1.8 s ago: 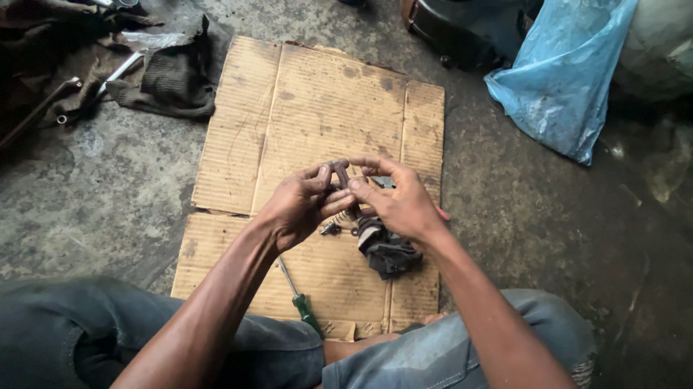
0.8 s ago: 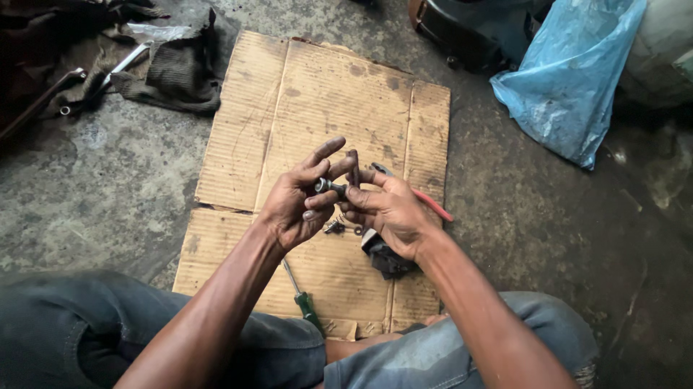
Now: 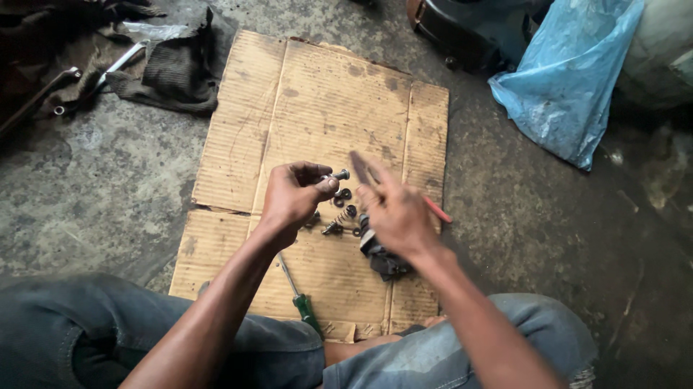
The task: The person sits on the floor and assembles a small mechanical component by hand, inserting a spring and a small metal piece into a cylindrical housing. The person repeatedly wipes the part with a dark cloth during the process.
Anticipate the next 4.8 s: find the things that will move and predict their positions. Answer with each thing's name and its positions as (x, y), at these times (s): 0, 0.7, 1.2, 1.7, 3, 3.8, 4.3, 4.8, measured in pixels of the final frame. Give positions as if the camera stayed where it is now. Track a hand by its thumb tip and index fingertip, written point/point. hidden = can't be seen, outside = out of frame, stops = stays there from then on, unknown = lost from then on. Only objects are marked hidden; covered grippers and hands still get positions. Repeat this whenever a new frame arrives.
small metal piston: (330, 178) (330, 174) (331, 174) (332, 175) (337, 182) (312, 175) (319, 174) (316, 179)
rolled brown sandpaper: (360, 170) hidden hidden hidden (369, 162) (347, 209) (338, 191) (329, 182)
left hand: (337, 180)/(331, 170) (338, 176)/(334, 174) (330, 168)/(326, 171) (337, 176)/(333, 179) (326, 161)/(338, 162) (291, 151)/(308, 162) (302, 149)/(315, 162) (307, 155)/(333, 142)
right hand: (363, 191)/(364, 156) (351, 189)/(345, 163) (345, 201)/(343, 171) (348, 188)/(343, 160) (377, 169)/(365, 162) (321, 193)/(313, 179) (317, 192)/(332, 179) (314, 204)/(314, 192)

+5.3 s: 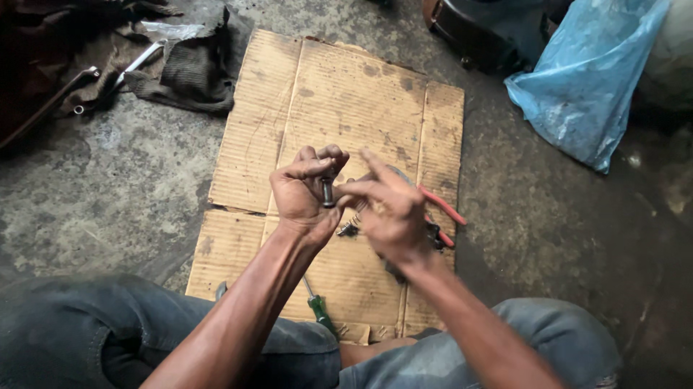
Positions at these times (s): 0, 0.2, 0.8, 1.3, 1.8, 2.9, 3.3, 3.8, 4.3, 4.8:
small metal piston: (327, 189) (327, 189) (326, 200) (321, 208) (321, 210) hidden hidden hidden (322, 198) (323, 201)
rolled brown sandpaper: (345, 198) (343, 187) (341, 207) (339, 238) (335, 244) hidden hidden hidden hidden hidden
left hand: (324, 166)/(312, 168) (331, 162)/(312, 168) (266, 138)/(332, 160) (263, 135)/(346, 159) (265, 136)/(338, 159) (285, 139)/(347, 165) (288, 141)/(349, 165) (272, 136)/(343, 159) (252, 132)/(333, 150) (260, 130)/(334, 153)
right hand: (360, 194)/(340, 182) (365, 194)/(350, 181) (337, 212)/(330, 191) (332, 218)/(327, 205) (329, 216)/(330, 206) (331, 196)/(326, 192) (331, 192)/(328, 185) (331, 209)/(330, 197) (333, 227)/(330, 214) (332, 212)/(326, 198)

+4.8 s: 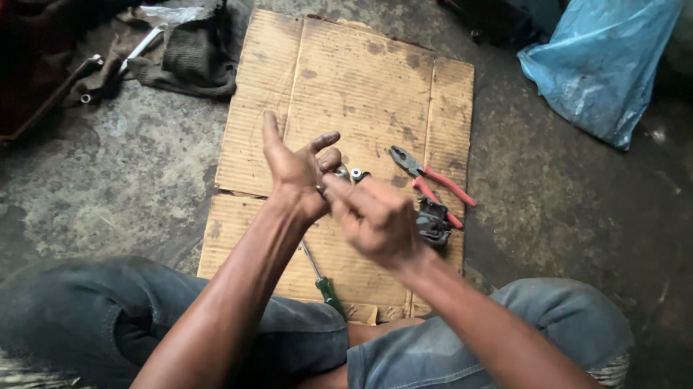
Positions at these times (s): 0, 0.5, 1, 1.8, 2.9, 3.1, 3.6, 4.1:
rolled brown sandpaper: hidden hidden hidden (382, 168) (355, 210) hidden hidden hidden
left hand: (264, 114)/(338, 136) (285, 119)/(341, 148) (290, 120)/(337, 151) (315, 125)/(347, 144) (286, 141)/(348, 157) (294, 138)/(357, 156) (292, 134)/(355, 156) (300, 148)/(363, 161)
right hand: (336, 192)/(329, 179) (340, 178)/(337, 171) (343, 167)/(339, 158) (384, 147)/(371, 140) (333, 194)/(339, 188) (336, 194)/(339, 193) (335, 191)/(340, 189) (338, 186)/(341, 183)

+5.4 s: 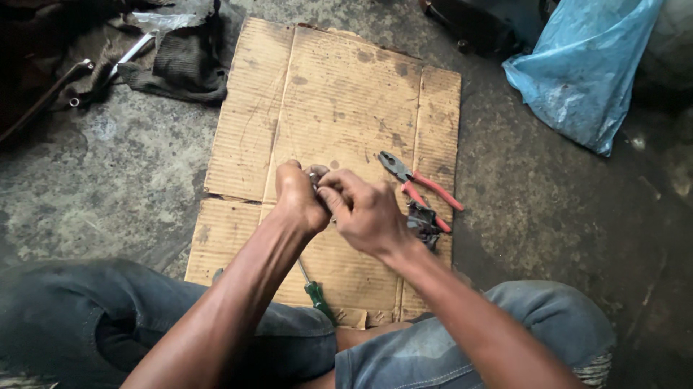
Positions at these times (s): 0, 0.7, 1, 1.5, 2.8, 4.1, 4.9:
small metal piston: (315, 182) (326, 188) (318, 179) (318, 179) (312, 181) (322, 178) (338, 178)
rolled brown sandpaper: hidden hidden (311, 203) (310, 203) (311, 200) (308, 200) (382, 155)
left hand: (295, 161)/(318, 168) (331, 157)/(335, 139) (324, 162)/(322, 142) (324, 167)/(313, 139) (316, 158)/(317, 133) (326, 163)/(323, 143) (329, 150)/(341, 126)
right hand: (325, 191)/(325, 184) (354, 170)/(335, 173) (341, 196)/(312, 202) (342, 196)/(315, 197) (351, 201)/(322, 192) (343, 199)/(323, 192) (399, 155)/(388, 148)

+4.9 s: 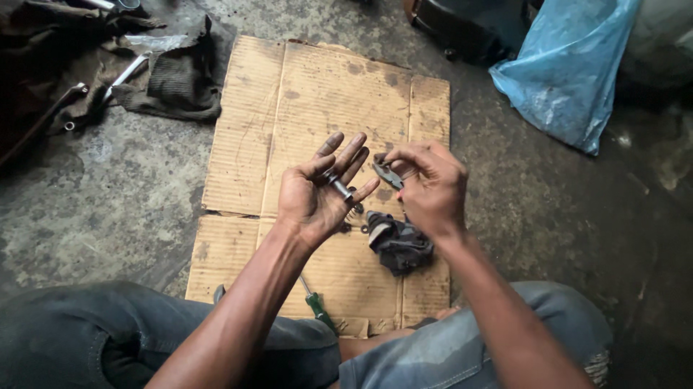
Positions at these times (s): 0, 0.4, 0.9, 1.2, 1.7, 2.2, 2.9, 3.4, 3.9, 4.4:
small metal piston: (339, 186) (344, 188) (339, 192) (334, 195) (330, 195) (337, 204) (327, 198) (326, 196) (331, 198) (329, 191)
rolled brown sandpaper: (382, 162) (372, 170) (334, 213) (337, 210) (334, 211) (344, 203) (334, 209) (327, 216) (342, 189) (329, 201)
left hand: (329, 159)/(340, 133) (335, 158)/(345, 139) (339, 172)/(363, 140) (341, 181)/(353, 147) (336, 183)/(335, 153) (335, 181)/(337, 159) (329, 182)/(321, 182) (329, 186)/(322, 170) (323, 179)/(327, 173) (331, 179)/(325, 182)
right hand: (400, 161)/(388, 155) (395, 165)/(375, 161) (377, 199)/(349, 197) (374, 203)/(344, 198) (374, 204)/(343, 203) (372, 198)/(345, 193) (371, 202)/(337, 196) (364, 207)/(334, 207) (368, 187)/(351, 180) (358, 198)/(335, 194)

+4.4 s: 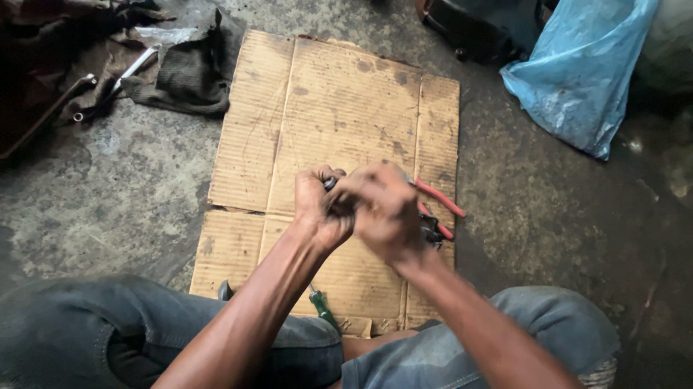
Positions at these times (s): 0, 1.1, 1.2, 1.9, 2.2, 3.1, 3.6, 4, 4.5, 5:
small metal piston: (332, 188) (336, 181) (339, 183) (333, 193) (328, 189) (333, 200) (325, 193) (324, 185) (323, 173) (319, 166)
rolled brown sandpaper: (334, 198) (338, 190) (334, 192) (357, 177) (331, 206) (354, 187) (324, 215) (322, 213) (389, 175) (364, 255)
dark cloth with pale stripe: (427, 234) (427, 234) (427, 234) (427, 234) (427, 234) (427, 234) (427, 234) (427, 234) (427, 234) (404, 252)
left hand: (335, 176)/(329, 179) (338, 175)/(343, 169) (345, 167)/(346, 165) (338, 170)/(329, 161) (336, 174)/(330, 153) (330, 186)/(339, 158) (325, 187)/(342, 165) (329, 177)/(347, 157) (309, 160)/(336, 151) (309, 159)/(343, 142)
right hand: (363, 195)/(339, 190) (365, 185)/(344, 178) (363, 188)/(347, 181) (383, 174)/(369, 166) (368, 201)/(339, 195) (385, 179)/(358, 180) (355, 198)/(330, 204) (360, 206)/(330, 210) (392, 174)/(394, 169) (389, 245)/(392, 219)

